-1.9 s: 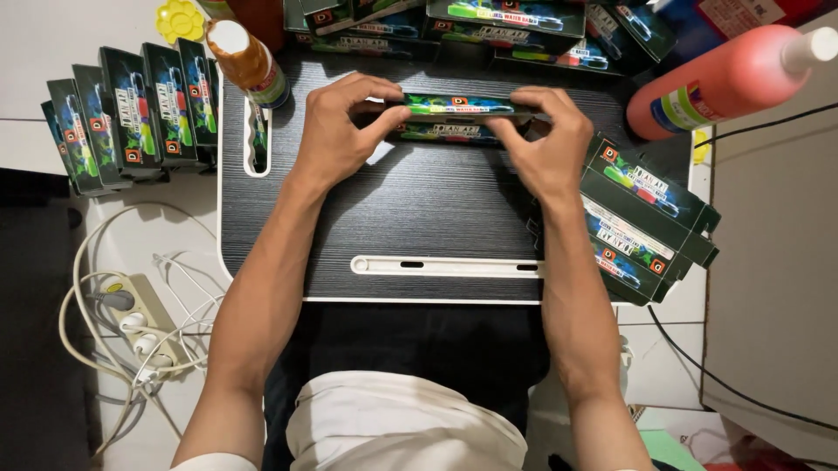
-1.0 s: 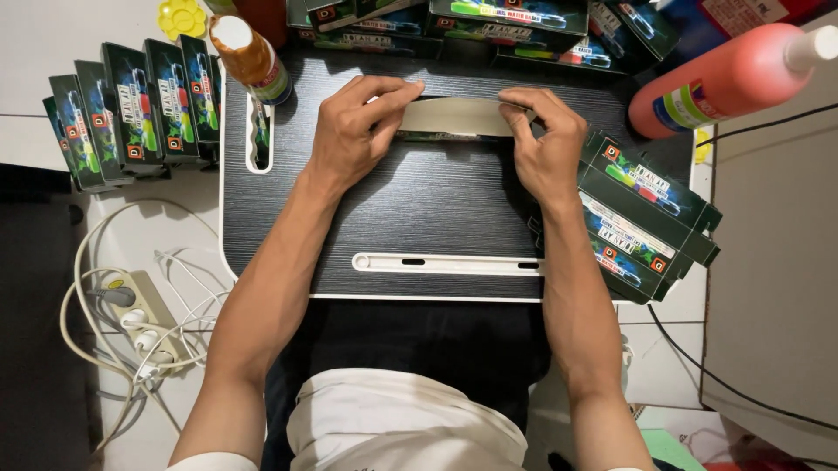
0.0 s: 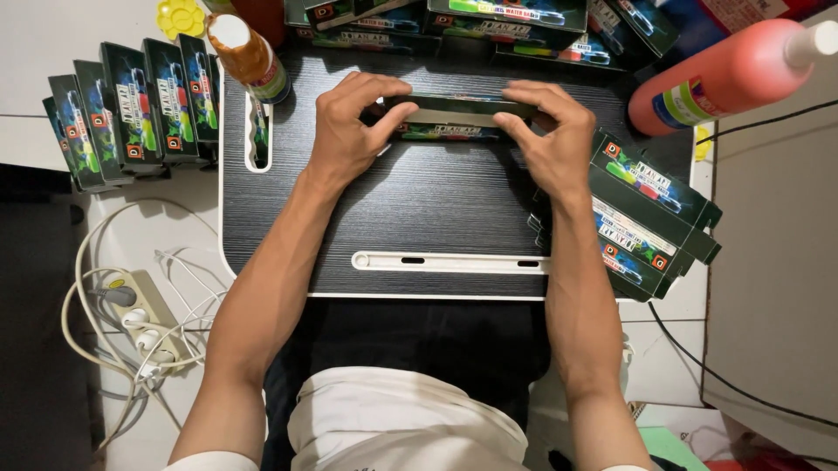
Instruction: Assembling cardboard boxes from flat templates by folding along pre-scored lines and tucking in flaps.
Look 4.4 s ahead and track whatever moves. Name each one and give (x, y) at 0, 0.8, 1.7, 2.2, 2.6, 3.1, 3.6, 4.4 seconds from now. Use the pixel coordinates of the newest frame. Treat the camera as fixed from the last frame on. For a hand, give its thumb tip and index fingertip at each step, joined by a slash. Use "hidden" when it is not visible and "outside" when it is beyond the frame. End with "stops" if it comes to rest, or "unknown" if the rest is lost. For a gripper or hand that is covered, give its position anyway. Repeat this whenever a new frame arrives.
assembled dark green printed box: (454, 116) (460, 115) (453, 119) (78, 113) (62, 118) (66, 103) stops
left hand: (414, 107)/(408, 90) (405, 132)/(407, 111) (406, 141)/(395, 123) (80, 109)/(12, 113) (67, 154)/(46, 155) (100, 129)/(80, 133) (489, 181)/(483, 176) (478, 176)/(473, 174)
right hand: (495, 118)/(502, 93) (520, 126)/(523, 108) (513, 130)/(518, 104) (521, 95)/(523, 92) (511, 104)/(511, 98) (508, 108)/(508, 103) (508, 108)/(508, 104) (554, 238)/(584, 191)

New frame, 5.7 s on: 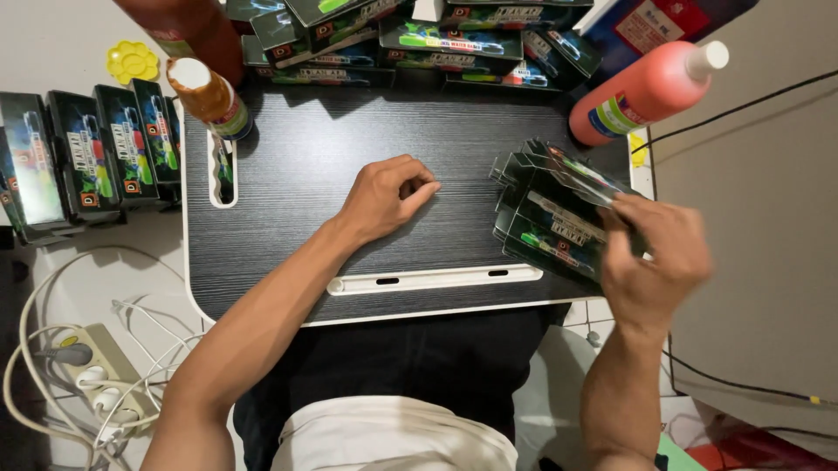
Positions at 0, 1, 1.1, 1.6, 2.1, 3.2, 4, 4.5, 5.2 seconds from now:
flat green and white box template: (585, 183) (399, 172) (392, 171) (385, 168) (383, 164) (377, 171) (367, 172) stops
left hand: (433, 188)/(427, 190) (375, 152)/(364, 126) (404, 188)/(395, 172) (422, 228)/(401, 206) (420, 216)/(403, 206) (412, 222)/(402, 218) (428, 204)/(396, 187) (418, 217)/(387, 183) (375, 260)/(354, 187)
right hand: (613, 210)/(618, 200) (455, 179)/(478, 157) (453, 179)/(476, 157) (445, 192)/(453, 152) (431, 206)/(443, 202) (434, 197)/(456, 175) (426, 193)/(449, 164) (435, 192)/(457, 158) (446, 187)/(466, 154)

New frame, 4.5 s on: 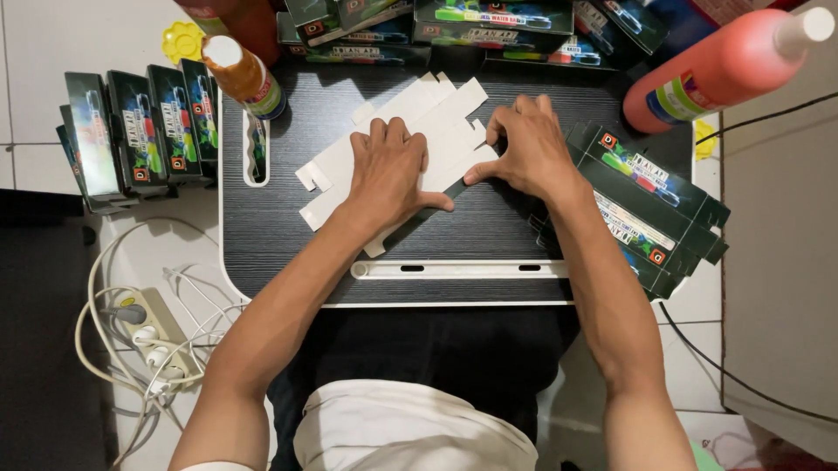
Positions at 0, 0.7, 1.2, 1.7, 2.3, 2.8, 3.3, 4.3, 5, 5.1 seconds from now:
left hand: (448, 208)/(418, 171) (401, 250)/(384, 174) (469, 197)/(415, 166) (470, 194)/(431, 162) (425, 263)/(433, 168) (462, 232)/(431, 169) (471, 187)/(432, 157) (446, 227)/(434, 168) (454, 222)/(436, 161) (455, 222)/(437, 162)
right hand: (468, 183)/(494, 146) (481, 178)/(504, 143) (479, 163)/(507, 139) (472, 153)/(506, 138) (474, 153)/(506, 140) (472, 156)/(503, 141) (468, 156)/(504, 142) (463, 158)/(502, 142) (468, 164)/(503, 138) (469, 162)/(502, 138)

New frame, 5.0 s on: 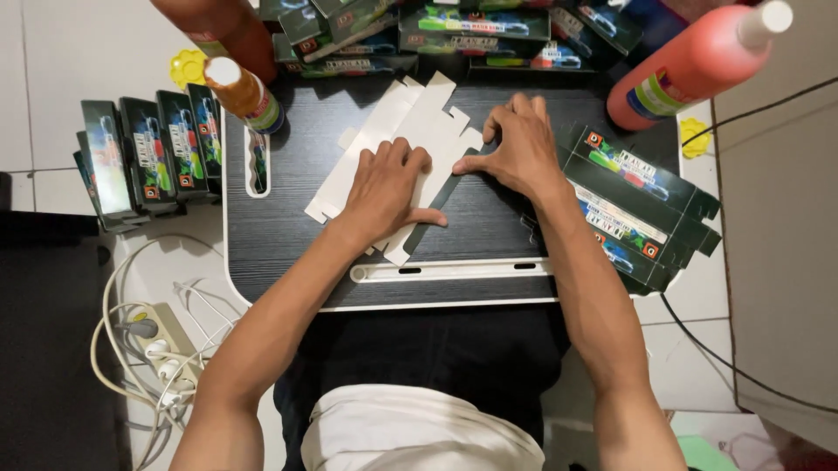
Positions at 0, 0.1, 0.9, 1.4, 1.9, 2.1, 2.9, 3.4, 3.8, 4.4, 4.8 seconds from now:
flat green and white box template: (399, 164) (399, 165) (399, 165) (400, 167) (402, 164) (401, 167) (399, 170) (415, 184) (419, 185) stops
left hand: (445, 226)/(425, 169) (446, 226)/(425, 170) (446, 218)/(426, 167) (439, 230)/(429, 170) (418, 272)/(438, 170) (440, 263)/(438, 173) (454, 196)/(445, 194) (450, 178)/(441, 157) (440, 186)/(441, 159) (438, 180)/(442, 159) (437, 179)/(442, 158)
right hand: (457, 171)/(489, 145) (458, 169)/(488, 144) (459, 171)/(491, 140) (464, 158)/(496, 140) (476, 147)/(503, 137) (474, 148)/(501, 137) (466, 139)/(488, 136) (459, 151)/(474, 131) (455, 161)/(464, 141) (459, 167)/(483, 164) (437, 221)/(465, 217)

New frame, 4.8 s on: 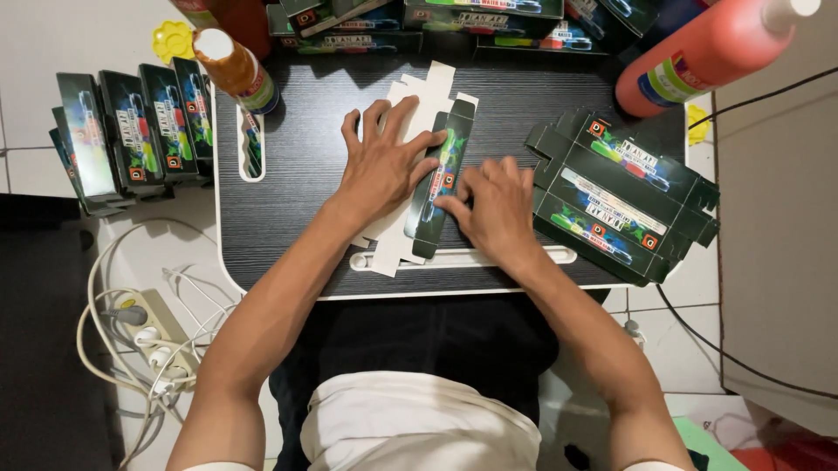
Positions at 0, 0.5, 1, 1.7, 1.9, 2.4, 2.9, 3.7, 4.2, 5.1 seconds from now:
left hand: (437, 160)/(442, 137) (439, 160)/(443, 138) (442, 156)/(440, 131) (442, 153)/(440, 130) (439, 151)/(438, 129) (435, 151)/(435, 130) (431, 225)/(438, 133) stops
right hand: (436, 204)/(465, 201) (426, 244)/(453, 236) (456, 121)/(485, 121) (457, 142)/(483, 138) (450, 163)/(477, 160) (433, 236)/(460, 223) (438, 241)/(469, 203) (457, 167)/(484, 130) (456, 134)/(483, 118) (437, 236)/(446, 157)

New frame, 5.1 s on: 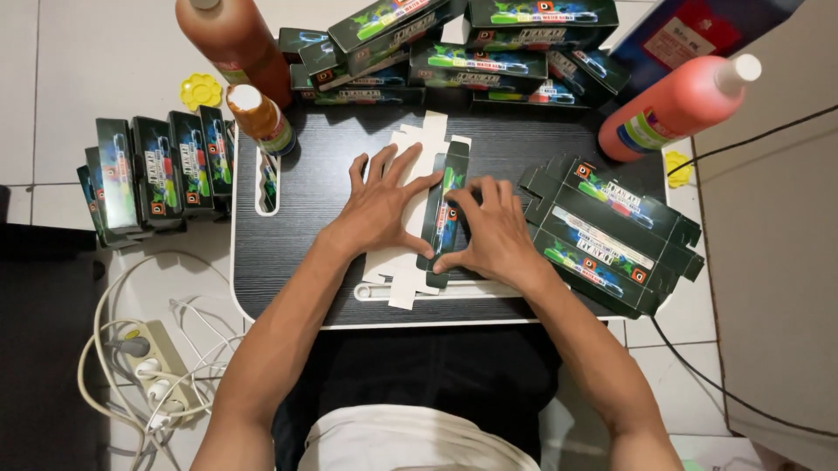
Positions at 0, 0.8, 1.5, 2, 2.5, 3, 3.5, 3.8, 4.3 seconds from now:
flat green and white box template: (423, 209) (422, 211) (428, 215) (435, 215) (433, 222) (434, 225) (437, 217) stops
left hand: (431, 259)/(438, 177) (432, 260)/(439, 182) (454, 216)/(435, 159) (437, 197)/(432, 147) (452, 209)/(436, 181) (443, 217)/(432, 178) (440, 233)/(432, 173) stops
right hand: (440, 272)/(448, 200) (462, 170)/(485, 154) (467, 162)/(484, 154) (468, 166)/(478, 136) (440, 172)/(455, 147) (438, 185)/(459, 155) (458, 161)/(479, 147) (455, 173)/(478, 166) (452, 215)/(475, 208)

